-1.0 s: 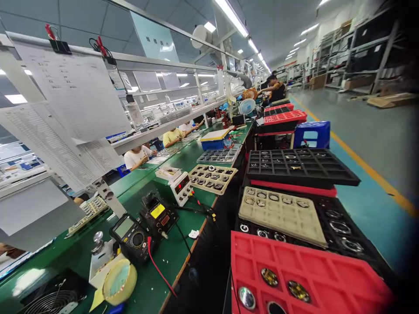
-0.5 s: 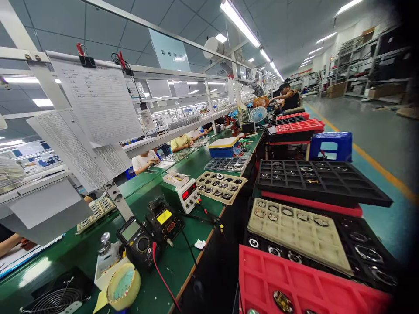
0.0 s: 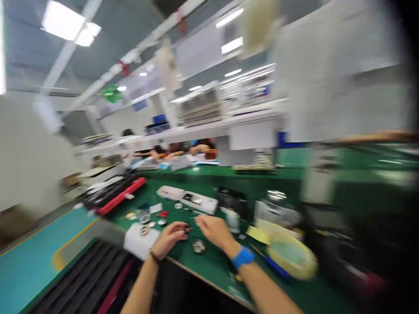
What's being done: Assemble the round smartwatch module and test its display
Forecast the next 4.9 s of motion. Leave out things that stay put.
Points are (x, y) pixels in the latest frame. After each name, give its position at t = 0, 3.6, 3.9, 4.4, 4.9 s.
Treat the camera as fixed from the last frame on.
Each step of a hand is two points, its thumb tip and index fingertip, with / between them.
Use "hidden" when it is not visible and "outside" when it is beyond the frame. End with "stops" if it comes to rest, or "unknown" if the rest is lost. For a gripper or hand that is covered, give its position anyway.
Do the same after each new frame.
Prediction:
round smartwatch body with yellow battery: hidden (189, 218) (189, 206) (191, 210) (192, 211)
right hand: (195, 222)/(197, 227) (195, 214)/(196, 222) (196, 212)/(196, 220) stops

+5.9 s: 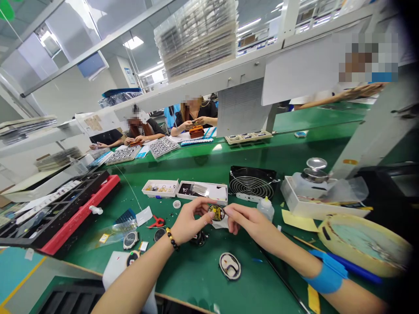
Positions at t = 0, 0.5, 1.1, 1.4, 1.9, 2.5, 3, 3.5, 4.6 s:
round smartwatch body with yellow battery: (217, 213) (216, 214) (214, 217) (214, 220) (214, 221) (216, 214) (216, 215) (214, 216) (199, 196)
left hand: (217, 213)/(217, 204) (217, 217)/(214, 210) (219, 221)/(214, 216) (217, 223)/(214, 219) (216, 222)/(213, 220) (219, 218)/(221, 212) (219, 219)/(222, 212) (218, 217)/(220, 211) (199, 195)/(204, 193)
right hand: (225, 208)/(226, 223) (222, 216)/(218, 216) (222, 219)/(219, 221) (222, 223)/(217, 223) (222, 223)/(216, 221) (225, 218)/(219, 215) (226, 218)/(219, 214) (226, 219)/(219, 215) (239, 281)/(222, 254)

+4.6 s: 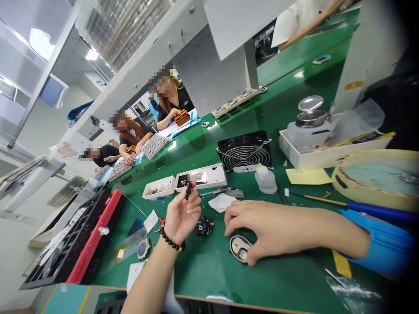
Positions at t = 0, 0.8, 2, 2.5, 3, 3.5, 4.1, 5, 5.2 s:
round smartwatch body with yellow battery: (189, 189) (189, 190) (198, 197) (199, 198) (199, 205) (200, 205) (200, 205) (196, 211) (196, 211)
round smartwatch display cover with stickers: (241, 249) (245, 239) (232, 227) (231, 206) (242, 203) (240, 206) (239, 206) (230, 203) (231, 203)
left hand: (188, 189)/(193, 184) (188, 188)/(189, 187) (200, 194)/(200, 194) (202, 194)/(202, 197) (198, 202)/(201, 201) (200, 202)/(202, 201) (200, 203)/(203, 202) (194, 204)/(203, 207) (195, 204)/(202, 207)
right hand: (251, 267)/(229, 242) (255, 237)/(235, 241) (225, 221)/(224, 230) (242, 200)/(232, 209) (242, 199)/(242, 212) (243, 203)/(239, 209) (244, 203)/(238, 209) (236, 201)/(228, 218) (237, 202)/(230, 217)

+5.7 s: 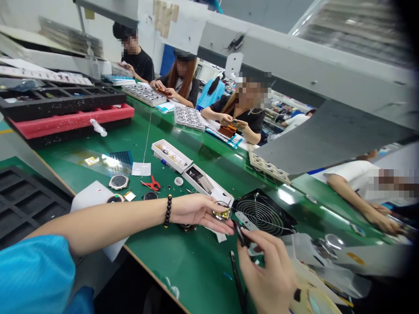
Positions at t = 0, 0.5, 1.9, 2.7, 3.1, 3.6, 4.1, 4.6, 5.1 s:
round smartwatch body with yellow battery: (221, 210) (224, 212) (225, 216) (221, 216) (222, 215) (223, 222) (225, 224) (229, 224) (229, 224)
round smartwatch display cover with stickers: (240, 234) (249, 226) (253, 227) (251, 226) (247, 226) (233, 227) (235, 230) stops
left hand: (231, 211)/(228, 214) (237, 215)/(223, 209) (238, 220)/(227, 213) (232, 218)/(219, 209) (232, 218)/(218, 208) (237, 228)/(227, 216) (235, 228)/(230, 219) (243, 230)/(231, 220) (243, 230)/(231, 220)
right hand: (244, 236)/(242, 233) (246, 223)/(245, 221) (251, 223)/(243, 220) (248, 224)/(240, 223) (243, 222)/(237, 221) (231, 221)/(229, 220) (233, 223)/(231, 224) stops

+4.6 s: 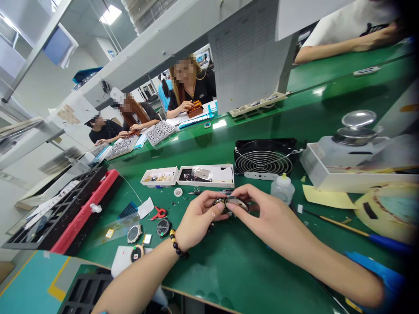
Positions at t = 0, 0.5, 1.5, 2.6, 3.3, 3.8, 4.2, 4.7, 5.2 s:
round smartwatch body with yellow battery: (221, 207) (221, 206) (220, 209) (212, 202) (215, 214) (220, 212) (222, 211) (214, 203) (216, 204)
round smartwatch display cover with stickers: (236, 206) (236, 206) (233, 208) (224, 200) (218, 211) (222, 210) (224, 208) (214, 200) (216, 201)
left hand: (229, 204)/(227, 198) (228, 204)/(227, 198) (223, 202)/(226, 202) (216, 194)/(215, 194) (226, 214)/(223, 203) (221, 206)/(225, 201) (223, 205)/(227, 200) (229, 219)/(221, 190) (228, 214)/(221, 189)
right hand: (229, 202)/(232, 203) (230, 202)/(232, 203) (227, 205)/(229, 204) (225, 198)/(231, 200) (226, 217)/(213, 199) (231, 217)/(218, 201) (233, 216)/(219, 201) (227, 195)/(226, 195) (227, 202)/(227, 201)

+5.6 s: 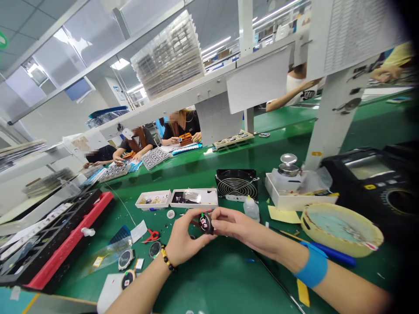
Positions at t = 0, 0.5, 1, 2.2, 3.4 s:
round smartwatch display cover with stickers: (206, 223) (208, 227) (207, 225) (207, 223) (208, 215)
left hand: (214, 235)/(209, 211) (215, 238)/(210, 214) (214, 235)/(208, 214) (209, 228)/(209, 214) (209, 218)/(207, 215)

